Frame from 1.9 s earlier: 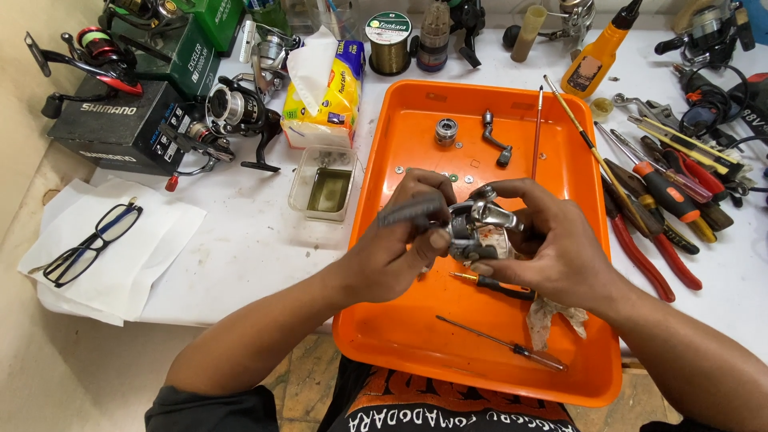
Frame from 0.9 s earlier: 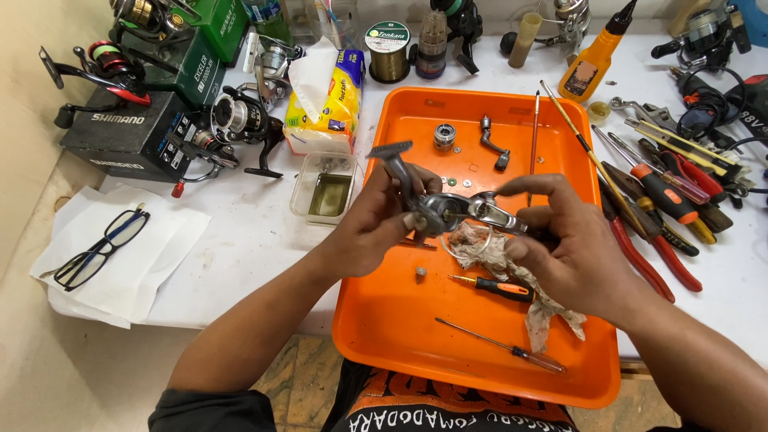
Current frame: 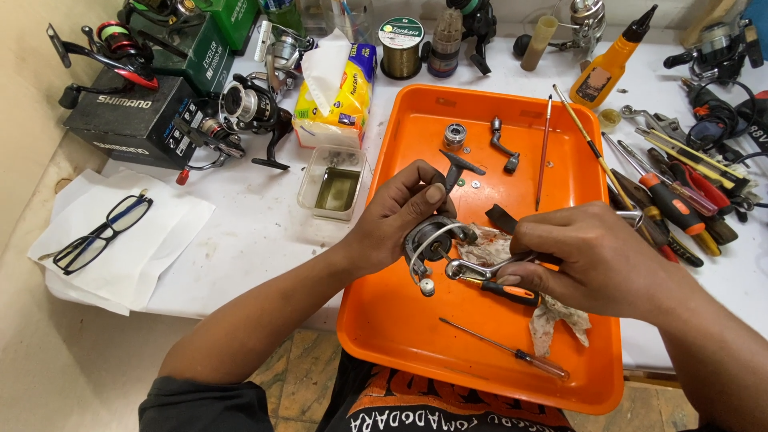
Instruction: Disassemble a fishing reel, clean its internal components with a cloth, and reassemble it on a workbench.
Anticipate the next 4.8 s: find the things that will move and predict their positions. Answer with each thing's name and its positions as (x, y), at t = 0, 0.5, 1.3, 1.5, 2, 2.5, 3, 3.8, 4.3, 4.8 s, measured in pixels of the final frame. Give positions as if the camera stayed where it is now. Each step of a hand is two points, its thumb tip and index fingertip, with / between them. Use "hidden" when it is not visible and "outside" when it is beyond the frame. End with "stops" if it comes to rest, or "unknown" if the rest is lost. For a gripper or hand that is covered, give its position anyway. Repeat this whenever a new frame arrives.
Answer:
grey spinning reel body: (433, 228) (436, 235) (413, 215) (412, 212) (427, 226) (427, 232) (417, 229) (428, 236) (417, 231) (414, 229)
chrome offset ring wrench: (544, 246) (540, 232) (466, 275) (478, 274) (543, 227) (541, 233) (501, 274) (534, 260) (507, 273) (480, 288)
left hand: (437, 191)/(438, 196) (442, 194)/(439, 205) (399, 165)/(407, 169) (399, 161)/(407, 167) (429, 181)/(434, 195) (432, 188)/(435, 202) (417, 182)/(427, 194) (437, 189)/(442, 204) (421, 184)/(429, 199) (412, 184)/(423, 191)
right hand: (503, 279)/(523, 267) (484, 265)/(520, 253) (453, 246)/(449, 307) (459, 250)/(469, 302) (473, 258)/(519, 259) (470, 267)/(509, 267) (460, 270)/(488, 295) (479, 269)/(511, 281) (462, 272)/(510, 294) (457, 275)/(484, 321)

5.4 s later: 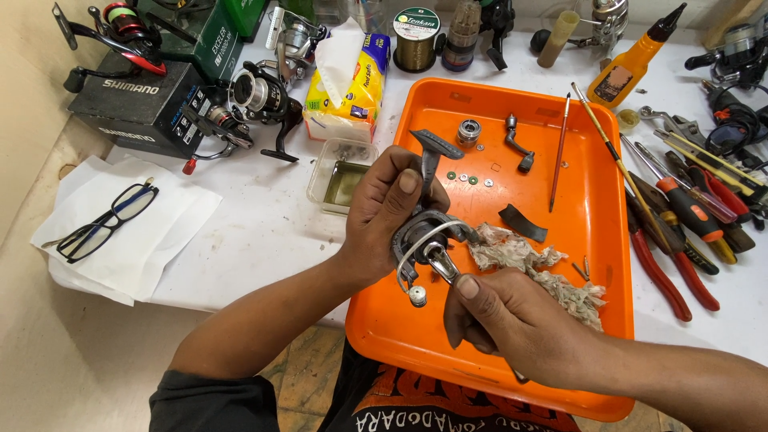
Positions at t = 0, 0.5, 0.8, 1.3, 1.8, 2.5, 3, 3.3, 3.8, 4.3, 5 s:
grey spinning reel body: (421, 224) (430, 220) (445, 229) (442, 229) (425, 219) (421, 214) (446, 236) (440, 224) (415, 209) (447, 230) (422, 181)
chrome offset ring wrench: (475, 307) (509, 269) (563, 239) (539, 256) (492, 281) (491, 274) (564, 233) (552, 232) (473, 274) (567, 226) (536, 208)
left hand: (413, 178)/(421, 186) (431, 170)/(436, 188) (446, 181)/(453, 197) (444, 181)/(447, 197) (412, 177)/(419, 183) (406, 169)/(412, 176) (459, 189)/(455, 206) (439, 175)/(443, 191) (382, 174)/(389, 168) (455, 183)/(450, 199) (407, 146)/(417, 133)
right hand: (461, 277)/(454, 346) (471, 268)/(496, 293) (491, 257)/(508, 267) (487, 264)/(493, 275) (468, 262)/(480, 314) (466, 261)/(455, 297) (488, 270)/(508, 272) (482, 255)/(488, 258) (472, 238)/(450, 298) (484, 268)/(520, 269) (476, 221)/(498, 228)

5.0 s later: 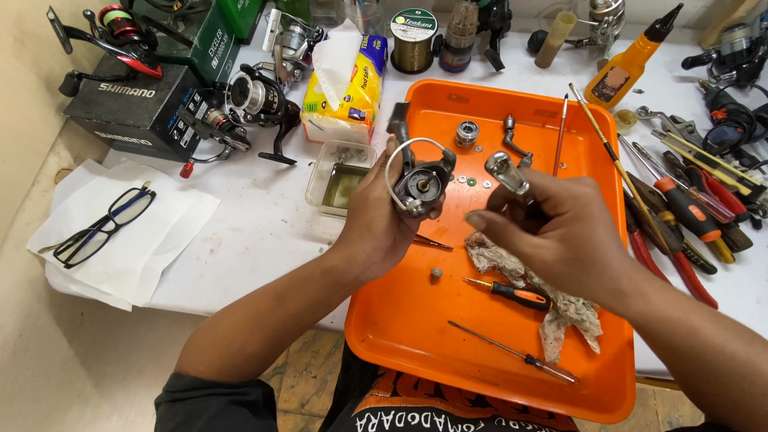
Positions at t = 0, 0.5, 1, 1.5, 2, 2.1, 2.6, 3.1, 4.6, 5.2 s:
grey spinning reel body: (418, 182) (415, 197) (405, 210) (422, 218) (424, 225) (419, 220) (400, 214) (427, 225) (403, 211) (401, 216)
chrome offset ring wrench: (530, 209) (469, 231) (501, 241) (546, 259) (534, 246) (515, 250) (469, 272) (545, 238) (472, 262) (482, 256)
left hand: (402, 147)/(412, 134) (387, 159)/(417, 169) (379, 157)/(397, 171) (406, 173)/(424, 181) (408, 179)/(424, 189) (398, 178)/(418, 187) (365, 193)/(378, 175) (418, 180)/(435, 188) (362, 186)/(379, 170) (409, 179)/(411, 178)
right hand: (471, 222)/(493, 229) (431, 228)/(453, 225) (482, 240)/(484, 234) (508, 274)/(508, 282) (471, 261)/(475, 265) (466, 259)/(477, 266) (448, 249)/(434, 297) (471, 264)/(475, 268) (445, 236)/(438, 285) (436, 242)/(450, 284)

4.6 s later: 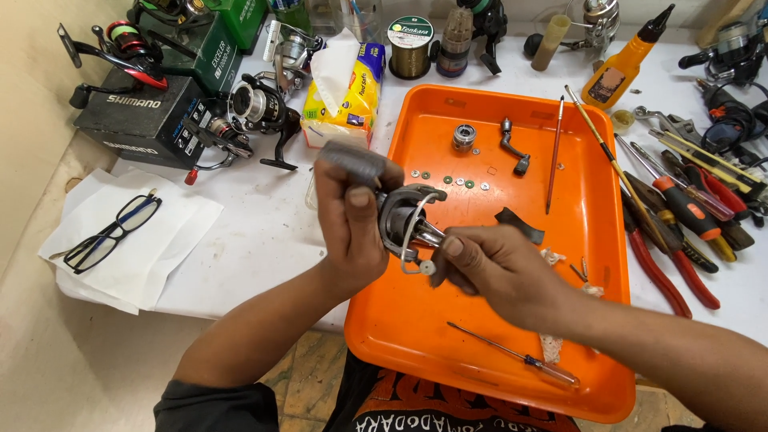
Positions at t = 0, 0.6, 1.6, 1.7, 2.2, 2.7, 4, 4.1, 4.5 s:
grey spinning reel body: (400, 214) (399, 218) (426, 238) (421, 229) (405, 226) (446, 254) (437, 253) (430, 239) (407, 224)
chrome offset ring wrench: (470, 263) (479, 257) (564, 225) (548, 248) (502, 260) (595, 212) (566, 219) (543, 237) (483, 264)
left hand: (358, 190)/(376, 174) (405, 182)/(408, 181) (452, 211)/(435, 227) (434, 196)/(433, 208) (410, 198)/(419, 204) (475, 236)/(440, 242) (468, 235)/(460, 248) (452, 211)/(441, 225) (401, 195)/(411, 199)
right hand: (443, 238)/(437, 287) (433, 244)/(448, 285) (475, 282)/(510, 266) (473, 273)/(481, 266) (452, 264)/(469, 276) (487, 287)/(527, 270) (473, 282)/(487, 272) (471, 277)/(496, 271) (452, 257)/(448, 284)

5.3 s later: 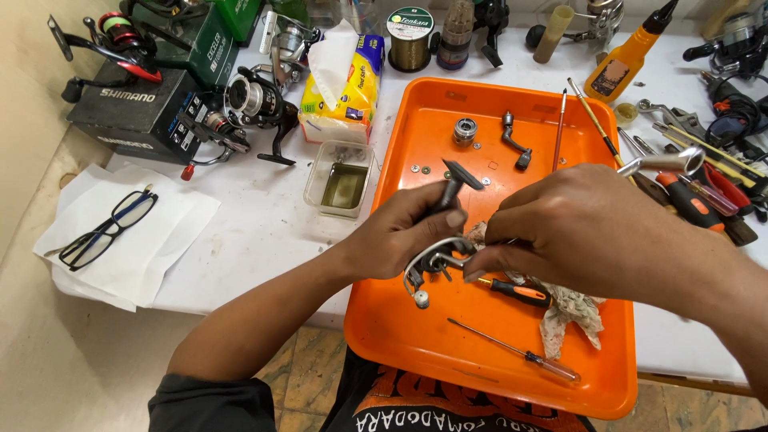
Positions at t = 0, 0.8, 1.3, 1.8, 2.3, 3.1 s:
grey spinning reel body: (436, 245) (443, 243) (429, 231) (427, 230) (445, 244) (397, 167)
chrome offset ring wrench: (569, 208) (575, 209) (524, 244) (507, 270) (549, 210) (499, 215)
left hand: (461, 218)/(445, 231) (464, 212)/(444, 228) (434, 201)/(440, 212) (434, 201)/(442, 208) (472, 215)/(446, 232) (385, 125)/(413, 144)
right hand: (474, 265)/(502, 258) (482, 269)/(512, 264) (472, 260)/(482, 266) (466, 267)/(480, 288) (477, 269)/(518, 256) (488, 202)/(491, 244)

